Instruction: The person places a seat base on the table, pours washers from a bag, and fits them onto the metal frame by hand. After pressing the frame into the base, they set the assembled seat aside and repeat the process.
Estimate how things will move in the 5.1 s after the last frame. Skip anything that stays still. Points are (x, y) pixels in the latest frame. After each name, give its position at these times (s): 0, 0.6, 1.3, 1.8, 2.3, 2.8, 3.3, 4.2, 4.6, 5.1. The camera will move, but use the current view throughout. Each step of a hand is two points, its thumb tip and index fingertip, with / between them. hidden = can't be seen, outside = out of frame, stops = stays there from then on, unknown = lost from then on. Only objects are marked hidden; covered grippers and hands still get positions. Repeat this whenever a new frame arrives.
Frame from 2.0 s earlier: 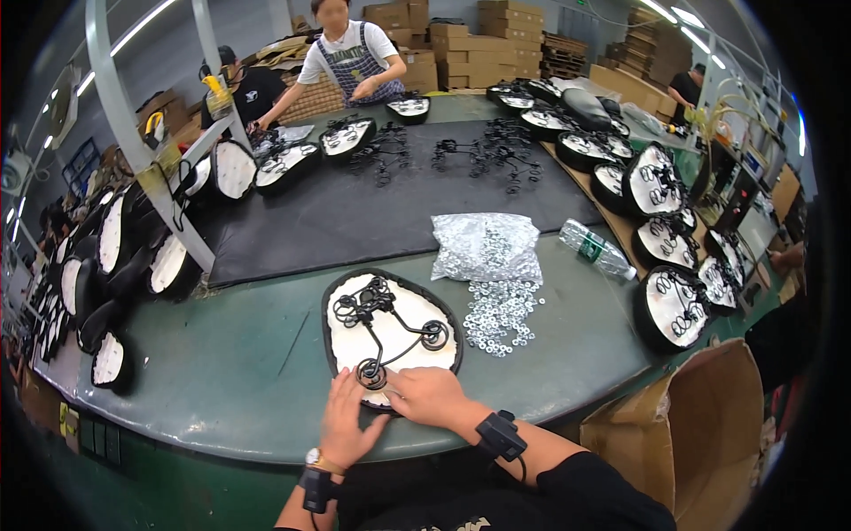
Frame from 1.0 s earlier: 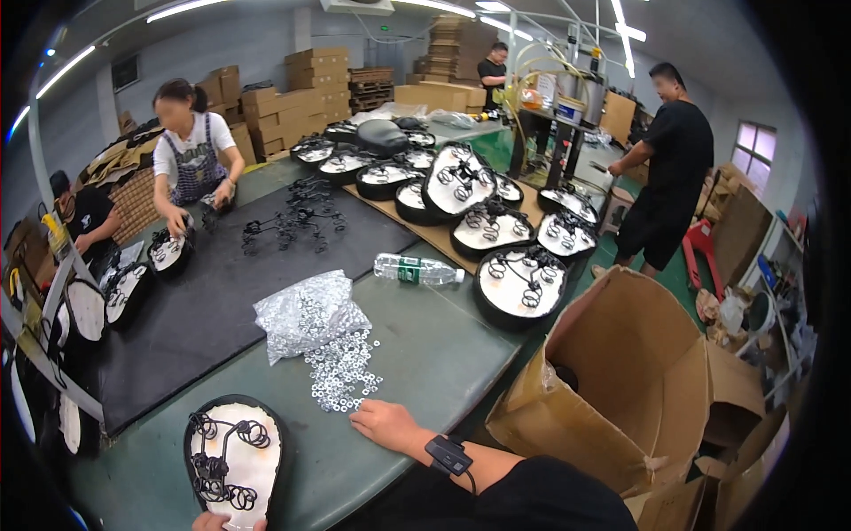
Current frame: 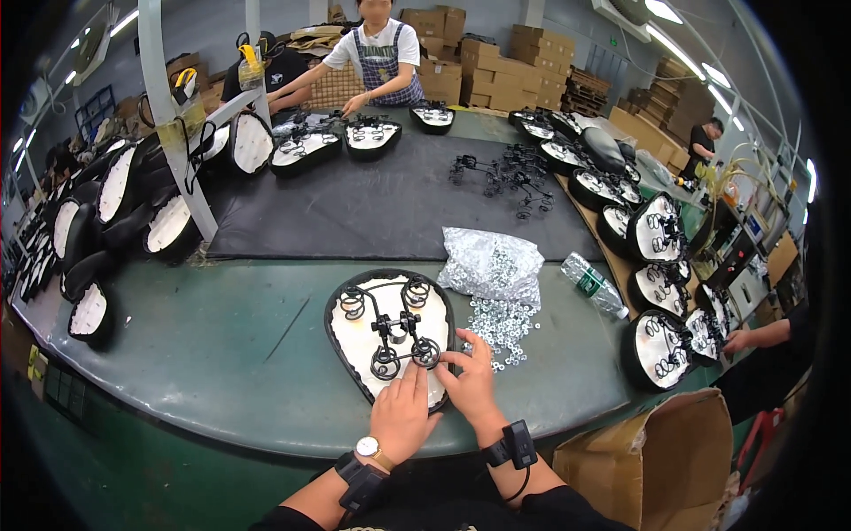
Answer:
black bicycle seat with white base and spring frame: (391, 335) (389, 332) (388, 331) (377, 325) (376, 326) (376, 322) (375, 321) (376, 322) stops
left hand: (436, 416)/(423, 366) (444, 406)/(421, 358) (445, 401)/(419, 355) (406, 404)/(395, 354) (409, 401)/(392, 359) (411, 400)/(397, 353) (407, 399)/(391, 358) (408, 400)/(391, 359) (409, 399)/(393, 359) (415, 397)/(395, 361)
right hand: (439, 366)/(441, 357) (422, 359)/(428, 350) (431, 361)/(433, 349) (407, 397)/(409, 358) (401, 397)/(407, 363) (400, 393)/(402, 354) (397, 392)/(399, 356) (395, 388)/(405, 355) (397, 390)/(408, 358) (402, 384)/(405, 358)

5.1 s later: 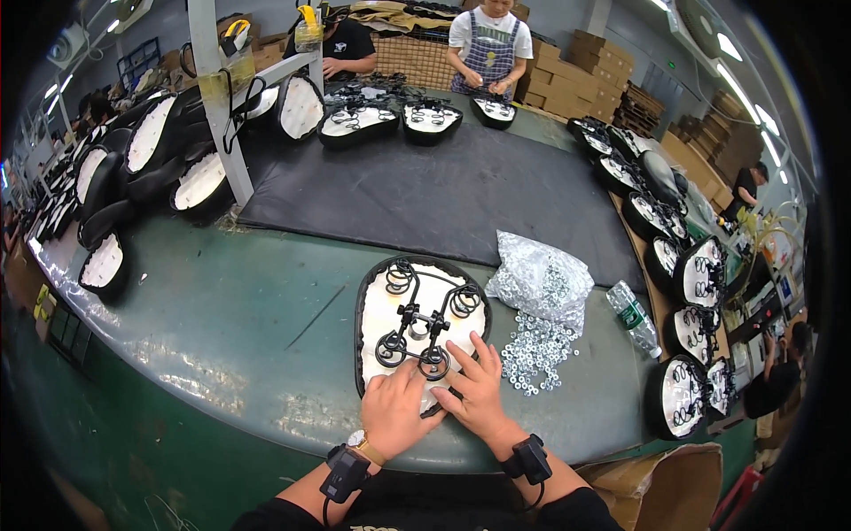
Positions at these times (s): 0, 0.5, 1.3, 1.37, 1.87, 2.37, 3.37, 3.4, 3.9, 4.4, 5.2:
black bicycle seat with white base and spring frame: (422, 327) (419, 325) (420, 326) (421, 327) (421, 328) (421, 330) (432, 340) (430, 338) (430, 337) (429, 340) (446, 337)
small silver washer: hidden hidden hidden hidden hidden hidden (507, 375) (507, 375) (423, 429) (408, 373) (411, 364)
left hand: (440, 409)/(427, 369) (438, 412)/(427, 369) (440, 413)/(429, 369) (440, 412)/(429, 369) (438, 407)/(430, 367) (432, 409)/(423, 365) (454, 425)/(451, 385) (452, 425)/(450, 388) (415, 434)/(418, 427) (398, 381)/(395, 376) (402, 367)/(400, 360)
right hand: (429, 394)/(437, 367) (432, 399)/(439, 365) (438, 397)/(445, 374) (438, 395)/(445, 371) (432, 395)/(440, 374) (426, 404)/(436, 369) (508, 381)/(511, 377) (509, 380)/(511, 375) (425, 427)/(427, 431) (417, 391)/(415, 376) (406, 395)/(411, 357)

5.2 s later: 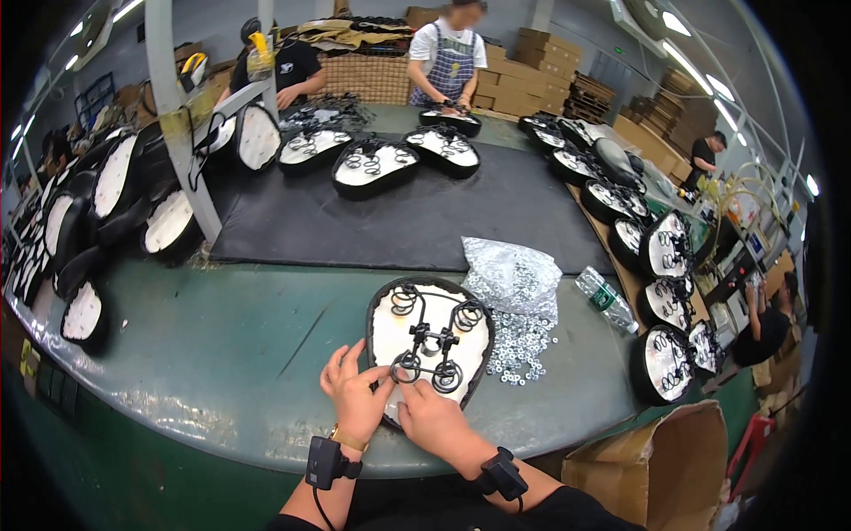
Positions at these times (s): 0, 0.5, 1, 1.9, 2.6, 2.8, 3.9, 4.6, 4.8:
black bicycle seat with white base and spring frame: (429, 345) (431, 346) (431, 347) (445, 333) (446, 331) (427, 337) (435, 339) (410, 338) (456, 340)
left hand: (392, 380)/(389, 373) (393, 383)/(388, 375) (396, 399)/(396, 375) (422, 398)/(414, 366) (426, 400)/(419, 372) (410, 403)/(403, 371) (408, 406)/(407, 377) (402, 408)/(397, 382) (424, 405)/(416, 375)
right hand: (401, 406)/(400, 369) (403, 403)/(403, 378) (410, 402)/(405, 372) (435, 392)/(435, 370) (439, 393)/(430, 369) (420, 396)/(412, 365) (423, 398)/(418, 369) (414, 404)/(412, 381) (437, 397)/(432, 376)

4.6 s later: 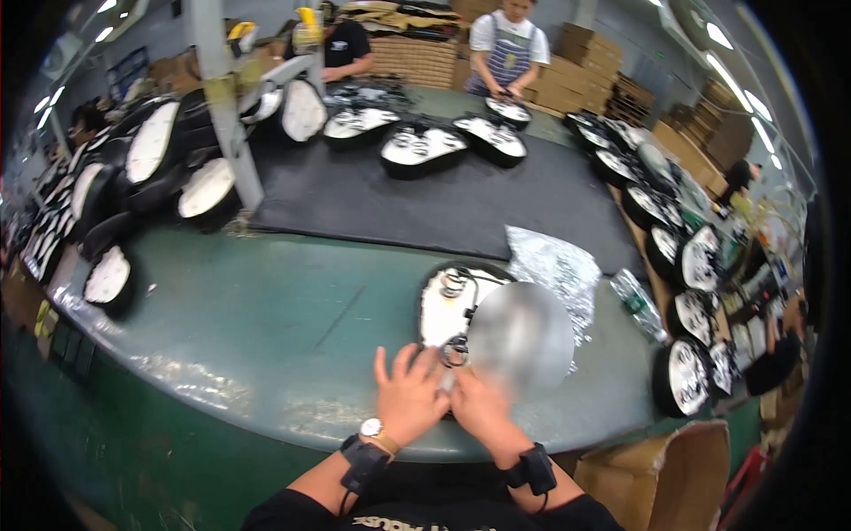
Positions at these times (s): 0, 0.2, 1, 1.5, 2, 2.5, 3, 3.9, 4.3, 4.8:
black bicycle seat with white base and spring frame: (463, 323) (508, 328) (494, 315) (503, 320) (492, 325) stops
left hand: (444, 392)/(443, 365) (466, 392)/(462, 361) (468, 377)/(468, 351) (481, 382)/(480, 350) (460, 389)/(460, 363) (454, 389)/(454, 363) (452, 389)/(453, 364) (448, 389)/(448, 355) (444, 390)/(447, 357) (441, 384)/(436, 352)
right hand: (455, 389)/(456, 367) (479, 385)/(477, 363) (482, 373)/(478, 350) (490, 376)/(482, 351) (471, 381)/(469, 361) (466, 382)/(466, 357) (465, 382)/(466, 355) (463, 381)/(463, 364) (463, 385)/(463, 364) (465, 393)/(460, 376)

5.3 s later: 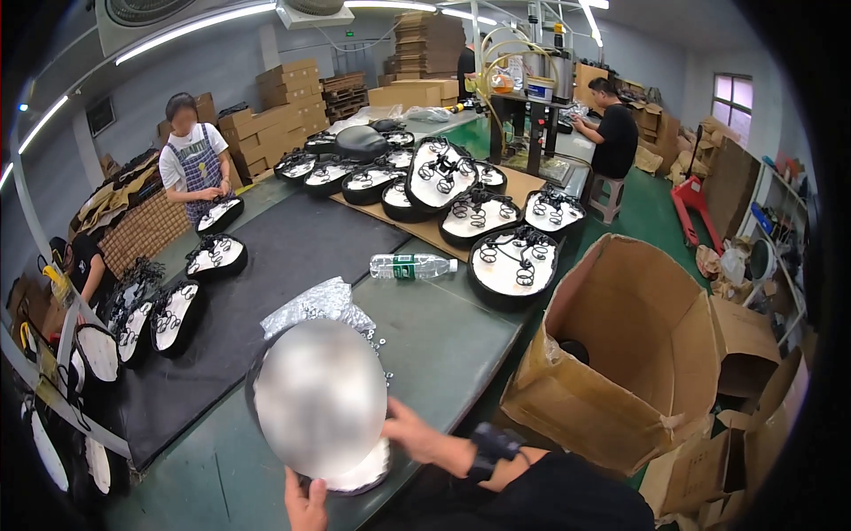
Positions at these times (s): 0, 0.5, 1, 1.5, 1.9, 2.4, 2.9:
black bicycle seat with white base and spring frame: (320, 405) (640, 312) hidden hidden hidden hidden hidden
black bicycle seat with white base and spring frame: (175, 317) (175, 317) (175, 317) (175, 317) (174, 319) (225, 399) (287, 462)
left hand: (321, 479)/(304, 454) (366, 458)/(363, 441) (321, 462)/(315, 448) (285, 471)/(284, 462) (282, 467)/(282, 460) (240, 468)/(226, 457) (324, 516)/(287, 510)
right hand: (369, 427)/(361, 402) (650, 320)/(643, 318) (621, 323)/(617, 320) (220, 288)/(221, 290) (182, 330)/(194, 335) (276, 401)/(283, 404) (380, 405)/(378, 396)

